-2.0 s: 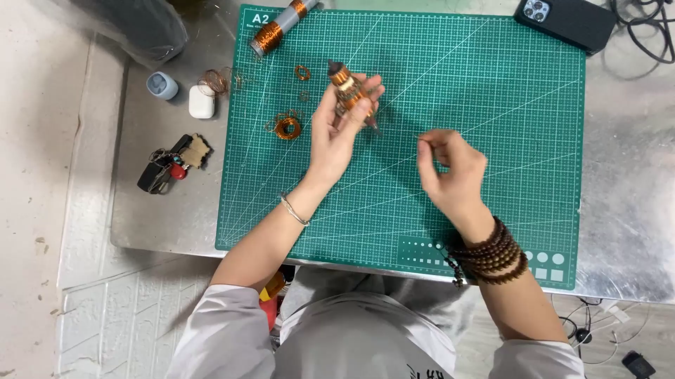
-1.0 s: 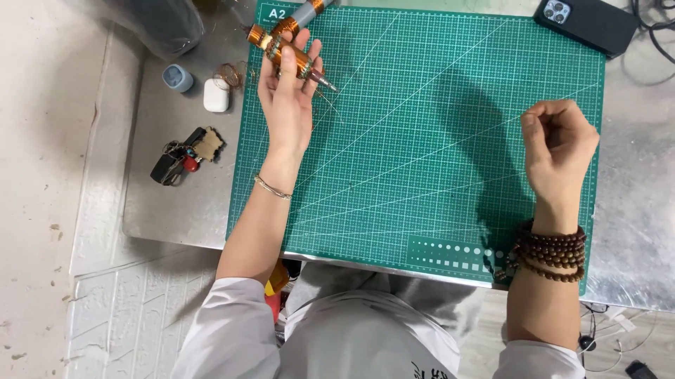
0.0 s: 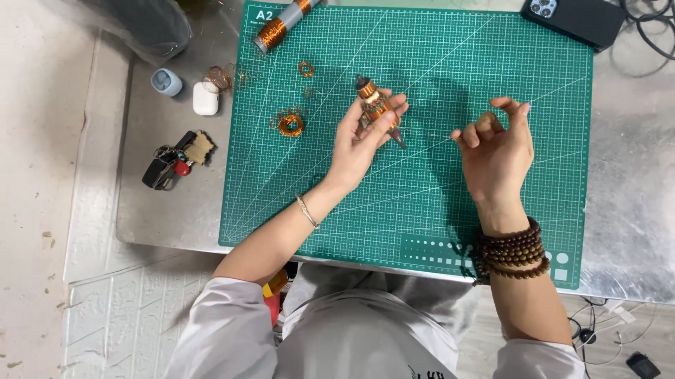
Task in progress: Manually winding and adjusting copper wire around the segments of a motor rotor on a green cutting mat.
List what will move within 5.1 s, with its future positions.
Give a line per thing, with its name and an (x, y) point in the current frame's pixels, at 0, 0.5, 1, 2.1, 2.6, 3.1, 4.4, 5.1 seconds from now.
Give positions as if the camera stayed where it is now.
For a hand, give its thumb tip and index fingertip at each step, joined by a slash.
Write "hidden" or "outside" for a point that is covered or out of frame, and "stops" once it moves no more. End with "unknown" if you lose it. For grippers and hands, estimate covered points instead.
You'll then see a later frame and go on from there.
copper-wound motor rotor: (380, 111) (373, 104) (352, 95) (374, 103) (383, 108) (376, 119) stops
thin copper wire strand: (438, 136) (432, 146) hidden (410, 137) (407, 141) (410, 140) (397, 150) (393, 148)
left hand: (392, 115)/(391, 91) (382, 105)/(381, 82) (356, 94)/(359, 75) (370, 105)/(380, 81) (382, 114)/(390, 86) (404, 130)/(399, 103) (365, 102)/(381, 98) (359, 103)/(386, 99)
right hand: (525, 109)/(492, 101) (496, 114)/(485, 104) (561, 101)/(552, 97) (413, 143)/(410, 144) (414, 142)/(409, 147) (422, 138)/(412, 141) (406, 149)/(403, 153) (400, 151)/(395, 153)

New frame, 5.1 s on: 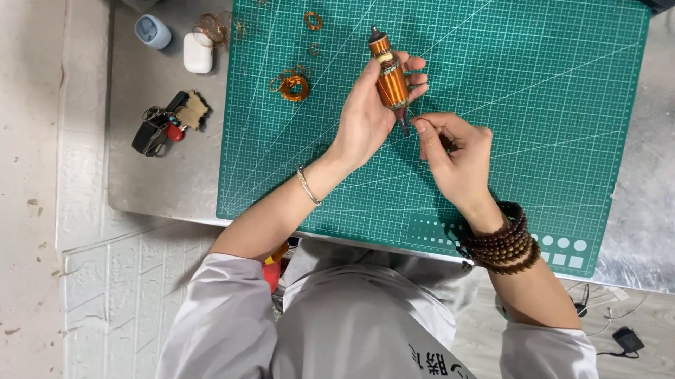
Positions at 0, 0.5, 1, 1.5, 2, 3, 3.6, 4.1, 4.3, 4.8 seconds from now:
left hand: (376, 64)/(408, 60) (366, 63)/(408, 59) (374, 69)/(408, 64) (385, 76)/(410, 67) (388, 78)/(413, 63) (388, 80)/(404, 63) (398, 89)/(413, 69) (391, 84)/(406, 65) stops

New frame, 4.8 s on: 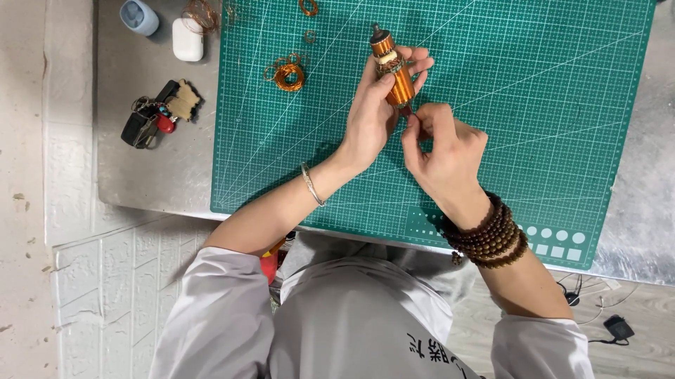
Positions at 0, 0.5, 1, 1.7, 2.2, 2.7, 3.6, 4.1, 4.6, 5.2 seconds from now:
copper-wound motor rotor: (393, 76) (398, 78) (396, 76) (395, 77) (394, 75) (397, 79) (407, 86) stops
left hand: (393, 75)/(409, 55) (396, 77)/(414, 58) (395, 77)/(413, 58) (394, 77)/(411, 58) (392, 74)/(410, 56) (396, 79)/(414, 60) (406, 93)/(425, 65) stops
right hand: (416, 115)/(421, 122) (416, 116)/(416, 121) (417, 119)/(417, 126) (415, 113)/(414, 123) (419, 114)/(421, 121) (418, 110)/(420, 116) (421, 98)/(419, 93) stops

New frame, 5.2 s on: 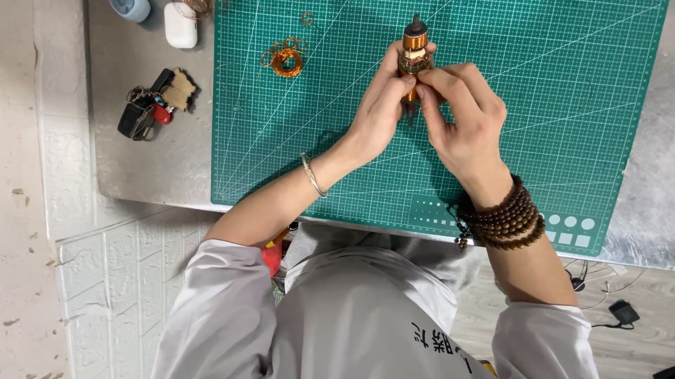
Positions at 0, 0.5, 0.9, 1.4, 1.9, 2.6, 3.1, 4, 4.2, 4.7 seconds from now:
copper-wound motor rotor: (413, 71) (423, 78) (419, 82) (414, 82) (414, 83) (410, 84) (400, 80) (414, 88) (413, 91) (420, 89)
thin copper wire strand: hidden hidden (460, 55) (486, 28) (500, 38) (455, 62) (450, 67) (486, 39) (490, 39) (504, 28)
left hand: (410, 76)/(431, 48) (429, 79)/(441, 76) (423, 79)/(441, 70) (419, 78)/(439, 68) (421, 80)/(439, 74) (416, 83)/(429, 82) (412, 72)/(420, 79) (418, 93)/(425, 97) (426, 94)/(421, 99) (428, 93)/(430, 98)
right hand: (424, 83)/(422, 75) (436, 73)/(438, 71) (489, 31)/(483, 44) outside outside/(595, 1) (462, 64)/(460, 50) (461, 67)/(469, 71) (521, 14)/(528, 36) (526, 9)/(531, 34) (553, 0)/(553, 31)

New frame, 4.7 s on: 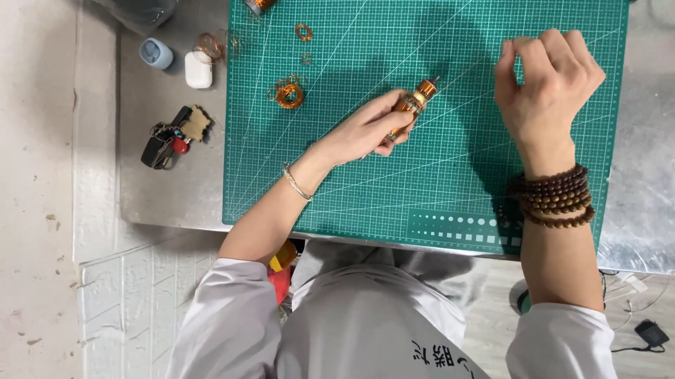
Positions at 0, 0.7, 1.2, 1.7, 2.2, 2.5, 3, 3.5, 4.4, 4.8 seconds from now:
copper-wound motor rotor: (405, 114) (400, 117) (398, 123) (396, 123) (399, 123) (397, 118) (393, 118) (388, 108) (396, 103) (395, 111)
thin copper wire strand: (475, 59) (464, 74) (467, 72) (467, 73) (473, 71) (478, 67) (510, 57) (499, 54) (418, 92) (412, 108)
left hand: (412, 117)/(415, 121) (408, 115)/(418, 122) (412, 113)/(416, 130) (406, 121)/(415, 131) (414, 114)/(416, 132) (411, 109)/(414, 124) (406, 92)/(411, 126) (389, 81)/(418, 107) (399, 99)/(411, 89) (403, 109)/(411, 98)
right hand: (511, 35)/(517, 60) (515, 39)/(522, 59) (507, 41)/(511, 62) (506, 42)/(512, 64) (520, 41)/(523, 65) (531, 36)/(533, 58) (624, 19)/(610, 39) (619, 20)/(605, 26) (422, 100)/(420, 86) (407, 112)/(410, 120)

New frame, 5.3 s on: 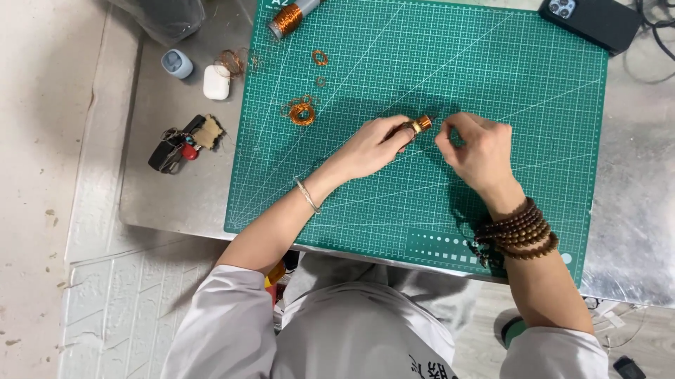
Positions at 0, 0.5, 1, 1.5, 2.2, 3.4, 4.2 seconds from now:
copper-wound motor rotor: (402, 136) (400, 133) (403, 135) (402, 135) (399, 138) (361, 91) (267, 49)
thin copper wire strand: (435, 134) hidden hidden hidden (432, 123) (374, 153) hidden
left hand: (407, 135)/(415, 143) (404, 127)/(415, 130) (410, 133)/(409, 149) (407, 134)/(408, 150) (403, 124)/(410, 139) (377, 88)/(385, 67) (268, 36)/(273, 14)
right hand: (441, 123)/(446, 135) (432, 131)/(416, 121) (420, 136)/(434, 152) (426, 132)/(442, 157) (448, 123)/(436, 130) (378, 167)/(374, 182) (439, 139)/(425, 152)

